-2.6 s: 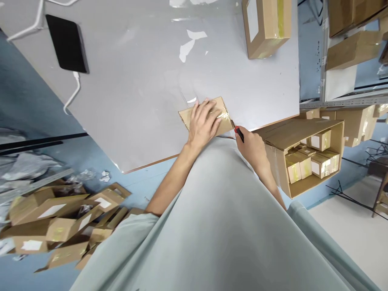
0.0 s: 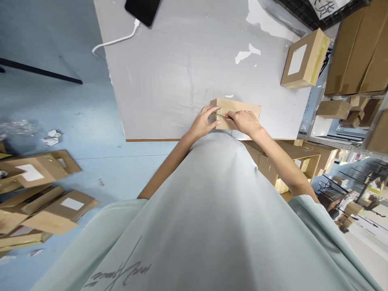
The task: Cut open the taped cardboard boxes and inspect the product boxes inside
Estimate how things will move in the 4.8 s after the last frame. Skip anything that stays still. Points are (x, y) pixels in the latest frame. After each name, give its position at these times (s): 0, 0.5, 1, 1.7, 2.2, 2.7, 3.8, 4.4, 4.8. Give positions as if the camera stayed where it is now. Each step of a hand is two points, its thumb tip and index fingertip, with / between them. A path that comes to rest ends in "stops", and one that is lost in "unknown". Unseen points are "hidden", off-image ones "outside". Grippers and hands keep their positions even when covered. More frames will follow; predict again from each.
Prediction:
small taped cardboard box: (235, 114) (237, 112) (234, 114) (232, 115) (232, 115) (227, 114) (245, 116) stops
red and black utility knife: (229, 117) (231, 113) (260, 119) (261, 119) (263, 120) (252, 126) hidden (250, 123) (237, 124)
left hand: (222, 123)/(220, 108) (221, 121)/(217, 106) (222, 119)/(212, 107) (225, 106)/(213, 107) (225, 107)/(213, 107) (210, 106)/(199, 105) (232, 117)/(231, 100) (231, 118)/(232, 99) (233, 104)/(233, 102)
right hand: (227, 119)/(230, 117) (229, 114)/(224, 114) (253, 119)/(252, 122) (258, 121)/(255, 122) (263, 121)/(261, 124) (250, 114)/(246, 121) unknown

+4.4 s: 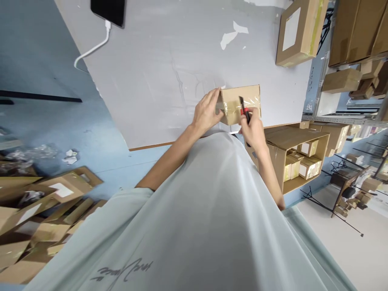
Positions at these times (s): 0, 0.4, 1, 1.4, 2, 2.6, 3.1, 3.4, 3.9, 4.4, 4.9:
red and black utility knife: (246, 112) (232, 114) (230, 117) (233, 113) (233, 113) (236, 122) (286, 112) (280, 104) (275, 99) (269, 102) (269, 107)
left hand: (226, 110)/(223, 89) (224, 94)/(224, 92) (226, 93)/(223, 90) (225, 95)/(222, 92) (220, 97)/(220, 93) (219, 95)/(219, 92) (259, 109)/(257, 102) (256, 109)/(255, 104) (256, 108)/(255, 103) (258, 111)/(256, 106) (258, 118)/(257, 107)
right hand: (242, 113)/(242, 107) (232, 119)/(228, 113) (232, 122)/(231, 121) (231, 118)/(229, 114) (230, 118)/(228, 116) (233, 129)/(230, 129) (271, 118)/(263, 116) (263, 111)/(257, 106) (259, 110)/(258, 104) (260, 111)/(257, 109) (262, 113)/(258, 113)

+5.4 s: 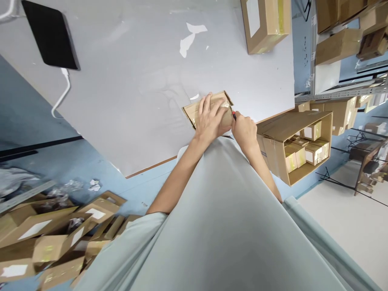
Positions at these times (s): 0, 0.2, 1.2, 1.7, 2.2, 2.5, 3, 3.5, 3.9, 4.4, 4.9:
small taped cardboard box: (208, 112) (210, 112) (206, 116) (189, 123) (204, 113) (205, 114) (199, 104) (205, 113) (207, 117) (205, 116) (206, 114)
red and black utility knife: (235, 116) (237, 122) (245, 101) (244, 106) stops
left hand: (235, 125)/(230, 112) (234, 126)/(229, 112) (191, 118)/(166, 110) (159, 130)/(147, 127) unknown
right hand: (238, 121)/(235, 119) (238, 126)/(236, 123) (243, 107)/(244, 100) (215, 104)/(213, 113) (226, 106)/(224, 105) (228, 101)/(226, 100) (215, 107)/(217, 86) (221, 114)/(218, 91) (239, 113)/(236, 99) (224, 116)/(216, 102) (211, 124)/(199, 121)

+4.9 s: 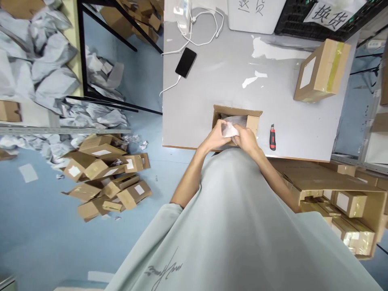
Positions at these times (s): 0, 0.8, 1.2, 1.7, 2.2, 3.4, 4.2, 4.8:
small taped cardboard box: (239, 124) (239, 124) (239, 124) (239, 124) (239, 124) (240, 132) stops
white wrapping sheet: (230, 129) (181, 101) (205, 105) (197, 112) stops
green and pink product box: hidden hidden (226, 129) (236, 131) (241, 132) (243, 120) (227, 92) (227, 104)
left hand: (230, 138)/(229, 126) (168, 102)/(162, 96) (209, 120)/(199, 103) (231, 139)/(234, 129) (224, 134)/(229, 126) (235, 130)/(237, 115) (231, 100)/(220, 92) (219, 120)/(222, 115)
right hand: (235, 136)/(229, 130) (182, 108)/(182, 93) (228, 122)/(227, 120) (238, 137)/(240, 128) (250, 139)/(251, 129) (265, 122)/(261, 118) (225, 118)/(241, 94) (233, 122)/(238, 109)

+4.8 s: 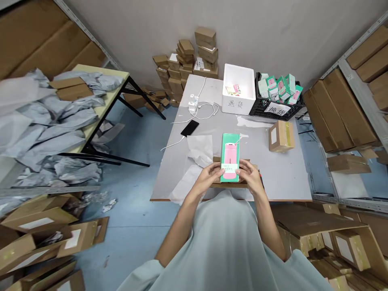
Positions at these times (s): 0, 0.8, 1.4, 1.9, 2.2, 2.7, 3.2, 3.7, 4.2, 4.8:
left hand: (226, 169)/(225, 165) (228, 175)/(225, 166) (233, 176)/(222, 164) (228, 176)/(227, 168) (231, 175)/(223, 165) (229, 173)/(229, 167) (234, 175)/(224, 164) (229, 174)/(227, 167) (236, 176)/(226, 167) (230, 177)/(225, 170)
right hand: (235, 169)/(236, 160) (238, 166)/(240, 156) (231, 166)/(243, 150) (237, 164)/(243, 151) (231, 164)/(244, 150) (238, 166)/(246, 150) (231, 164)/(243, 150) (235, 166)/(241, 151) (237, 162)/(245, 151) (237, 162)/(244, 150)

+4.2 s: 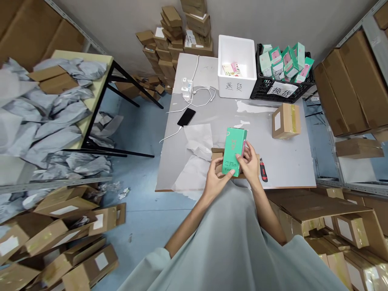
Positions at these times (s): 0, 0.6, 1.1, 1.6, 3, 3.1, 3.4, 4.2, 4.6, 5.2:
green and pink product box: (234, 151) (230, 153) (232, 155) (221, 176) (239, 161) (240, 159) (241, 158) (246, 149) (275, 112) (298, 50)
left hand: (234, 169)/(224, 159) (229, 170)/(224, 161) (221, 166)/(220, 162) (217, 153)/(222, 155) (233, 151)/(234, 152) (232, 154)/(233, 152) (232, 175)/(233, 163) (237, 161)/(236, 150) (272, 126)/(263, 117) (297, 63)/(287, 58)
right hand: (235, 154)/(245, 140) (235, 154)/(243, 139) (236, 153)/(241, 140) (223, 198)/(220, 195) (249, 152)/(247, 153) (251, 151)/(250, 151) (251, 144)/(250, 139) (245, 167)/(247, 153) (282, 127)/(275, 120) (300, 61)/(291, 65)

